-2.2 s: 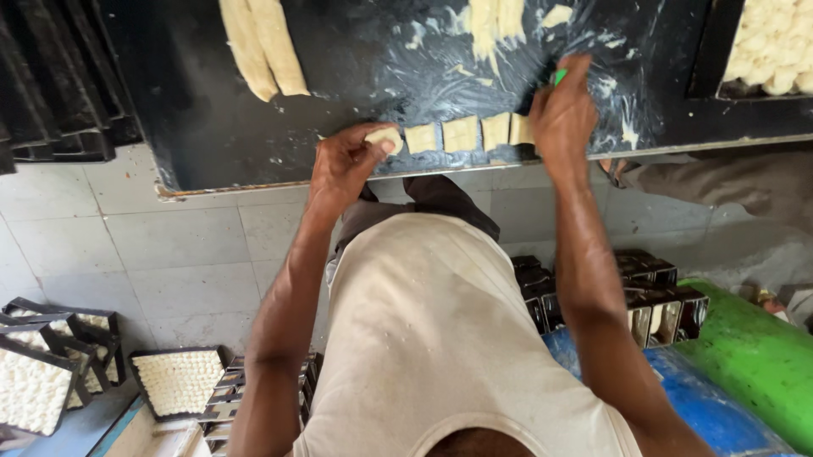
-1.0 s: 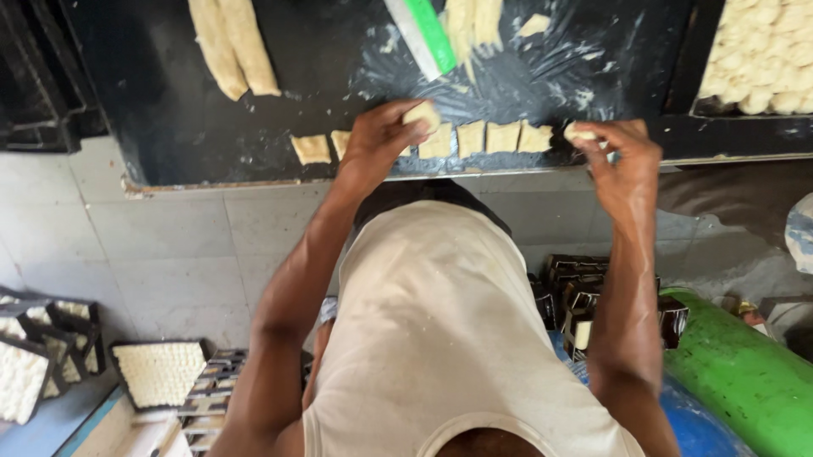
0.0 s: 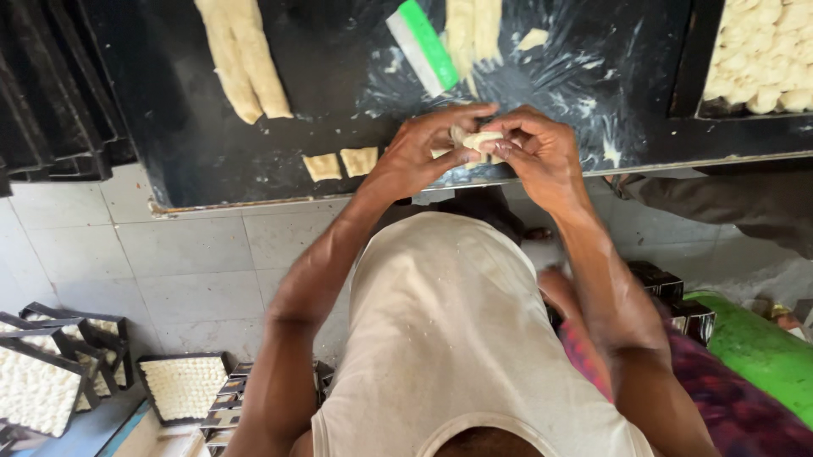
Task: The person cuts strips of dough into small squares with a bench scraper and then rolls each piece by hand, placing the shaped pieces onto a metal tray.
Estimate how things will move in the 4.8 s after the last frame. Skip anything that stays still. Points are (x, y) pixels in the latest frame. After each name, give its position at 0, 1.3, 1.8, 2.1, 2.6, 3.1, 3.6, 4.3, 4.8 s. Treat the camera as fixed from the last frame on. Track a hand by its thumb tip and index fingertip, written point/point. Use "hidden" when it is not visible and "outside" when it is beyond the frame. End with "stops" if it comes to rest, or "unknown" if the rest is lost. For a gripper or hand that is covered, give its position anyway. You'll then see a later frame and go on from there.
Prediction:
small dough square: (478, 141) outside hidden hidden hidden hidden hidden hidden hidden
small dough square: (457, 147) (457, 147) (457, 147) (457, 147) hidden hidden hidden hidden (432, 114)
small dough square: (498, 143) (498, 143) (442, 24) (481, 63) (447, 148) (427, 141) (542, 114) hidden hidden
small dough square: (531, 142) (531, 142) (489, 56) (473, 59) (451, 63) stops
left hand: (477, 153)/(487, 124) (497, 138)/(500, 105) (436, 50)/(433, 27) (480, 75)/(482, 52) (439, 168)/(454, 120) (429, 159)/(433, 133) (535, 123)/(534, 101) (604, 22)/(631, 10) (438, 129)/(450, 112)
right hand: (486, 138)/(483, 117) outside (493, 82)/(495, 82) (483, 144)/(476, 131) (449, 149)/(455, 133) (439, 154)/(438, 122) (561, 123)/(573, 75) unknown

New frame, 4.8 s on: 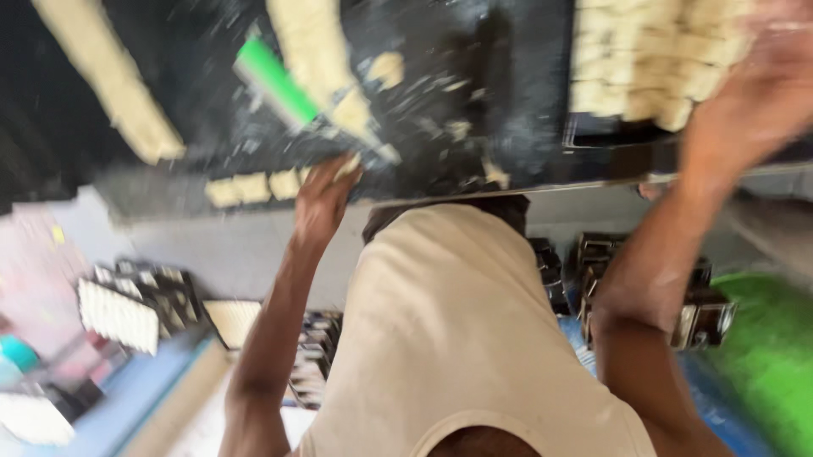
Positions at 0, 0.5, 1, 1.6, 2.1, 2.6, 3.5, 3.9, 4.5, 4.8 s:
small dough square: (321, 188) (321, 188) (321, 188) (321, 188) (321, 188) (321, 188) (332, 176) (344, 184) (407, 149) (476, 159)
small dough square: (346, 166) (301, 166) (325, 183) (398, 188) (571, 154) hidden hidden hidden hidden hidden
left hand: (346, 184)/(354, 168) (274, 178)/(277, 156) (302, 205)/(311, 175) (381, 201)/(389, 174) (510, 163)/(522, 163) (314, 156)/(313, 134) (303, 199)/(290, 159) (303, 221)/(307, 202) (384, 177)/(385, 157) (466, 157)/(484, 148)

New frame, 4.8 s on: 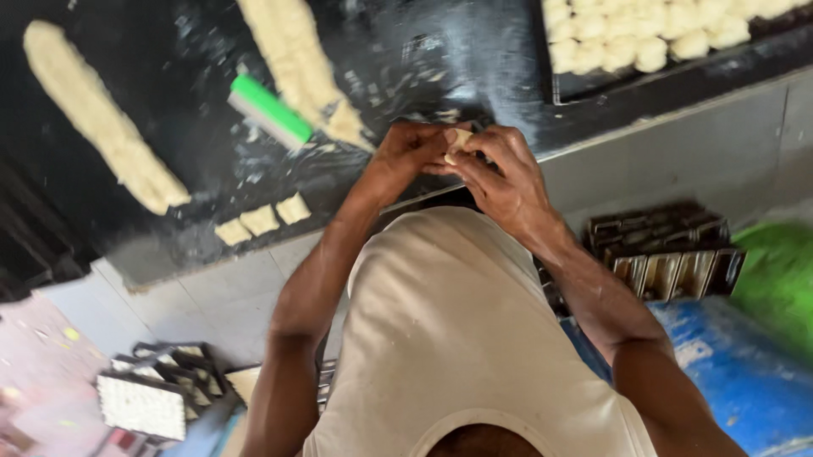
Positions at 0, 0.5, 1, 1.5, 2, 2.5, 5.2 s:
small dough square: (259, 221) (259, 221) (259, 221) (259, 221) (259, 221) (259, 221) (248, 192)
small dough square: (293, 208) (293, 208) (276, 203) (262, 203) (314, 234) (319, 221) hidden
left hand: (446, 138)/(461, 126) (392, 76)/(399, 46) (279, 212)/(282, 196) (226, 227)/(223, 205) (280, 268)/(275, 233) (295, 261)/(294, 246) (219, 229)/(212, 208)

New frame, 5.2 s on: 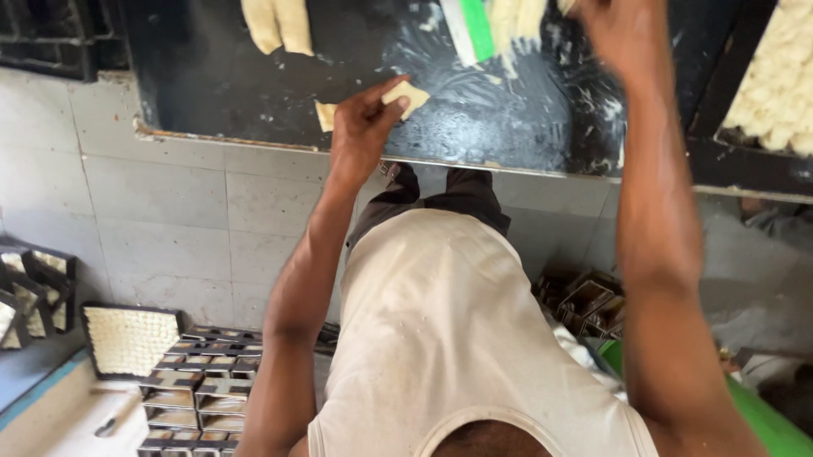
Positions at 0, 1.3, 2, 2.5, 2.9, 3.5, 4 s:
small dough square: (325, 116) (325, 116) (325, 116) (328, 120) (331, 76) (446, 122) (515, 150)
small dough square: (405, 98) (630, 106) outside hidden hidden hidden hidden
left hand: (409, 112)/(410, 88) (565, 129)/(567, 112) (662, 96)/(701, 83) (397, 124)/(405, 106) (344, 79)/(352, 55) (453, 130)/(459, 107) (529, 157)/(544, 128)

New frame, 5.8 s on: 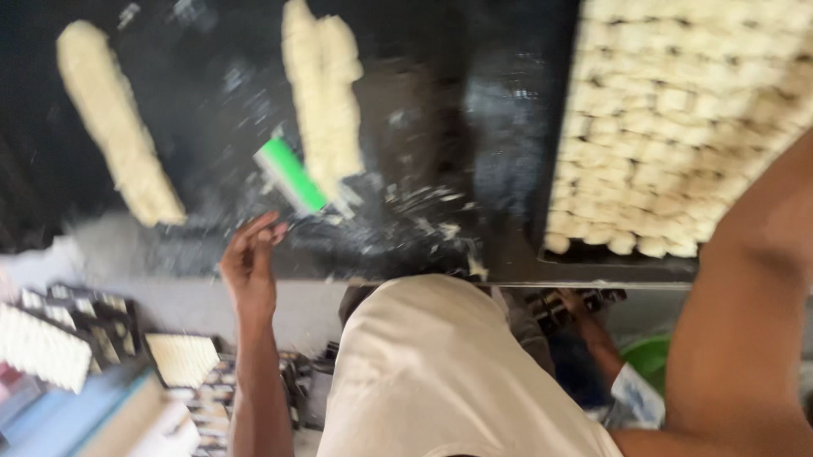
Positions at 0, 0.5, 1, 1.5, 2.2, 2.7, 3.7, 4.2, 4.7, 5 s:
green-handled bench scraper: (291, 176) (291, 176) (291, 176) (291, 176) (291, 176) (291, 176) (269, 173) (167, 240) (265, 231) (328, 229)
long dough strip: (130, 122) (130, 122) (194, 194) (265, 274) (309, 301) (289, 359) outside stops
small dough square: hidden hidden hidden hidden hidden hidden hidden hidden (119, 294) (143, 316)
left hand: (264, 233)/(269, 219) (177, 270)/(178, 258) (83, 309)/(65, 293) (191, 265)/(185, 241) (350, 297)/(339, 267) (294, 305)/(281, 290) (159, 322)/(123, 286) (136, 315)/(109, 292) (115, 303)/(108, 278) (139, 320)/(145, 299)

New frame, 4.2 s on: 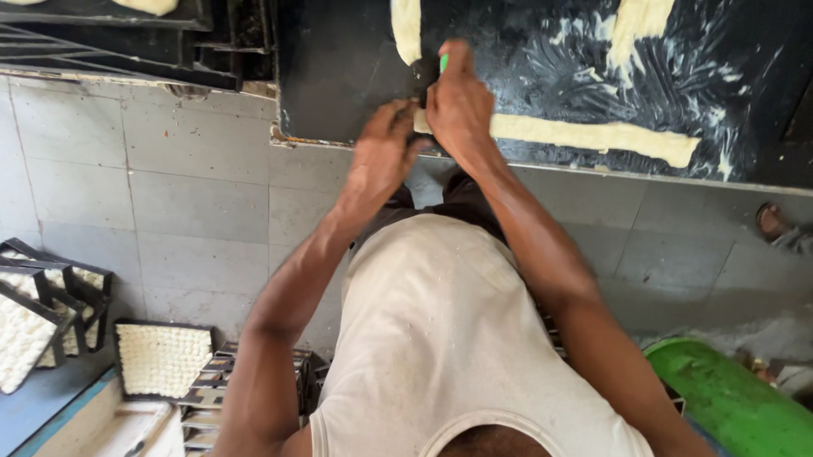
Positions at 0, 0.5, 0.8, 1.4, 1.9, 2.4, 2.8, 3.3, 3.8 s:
green-handled bench scraper: (445, 70) (539, 81) (612, 84) (769, 88) (755, 73) outside stops
small dough square: hidden (415, 107) (455, 131) (539, 112) (536, 106) (573, 63) outside (617, 33) (629, 71)
left hand: (423, 139)/(411, 99) (408, 117)/(410, 84) (458, 130)/(458, 111) (550, 111)/(545, 83) (547, 106)/(540, 87) (584, 61)/(576, 46) outside (604, 37)/(619, 12) (615, 74)/(636, 52)
right hand: (447, 79)/(459, 44) (540, 87)/(557, 60) (607, 89)/(632, 63) (767, 73)/(812, 46) (781, 67)/outside (791, 66)/(788, 44) (583, 19)/(585, 1) (637, 65)/(648, 38) (639, 86)/(653, 60)

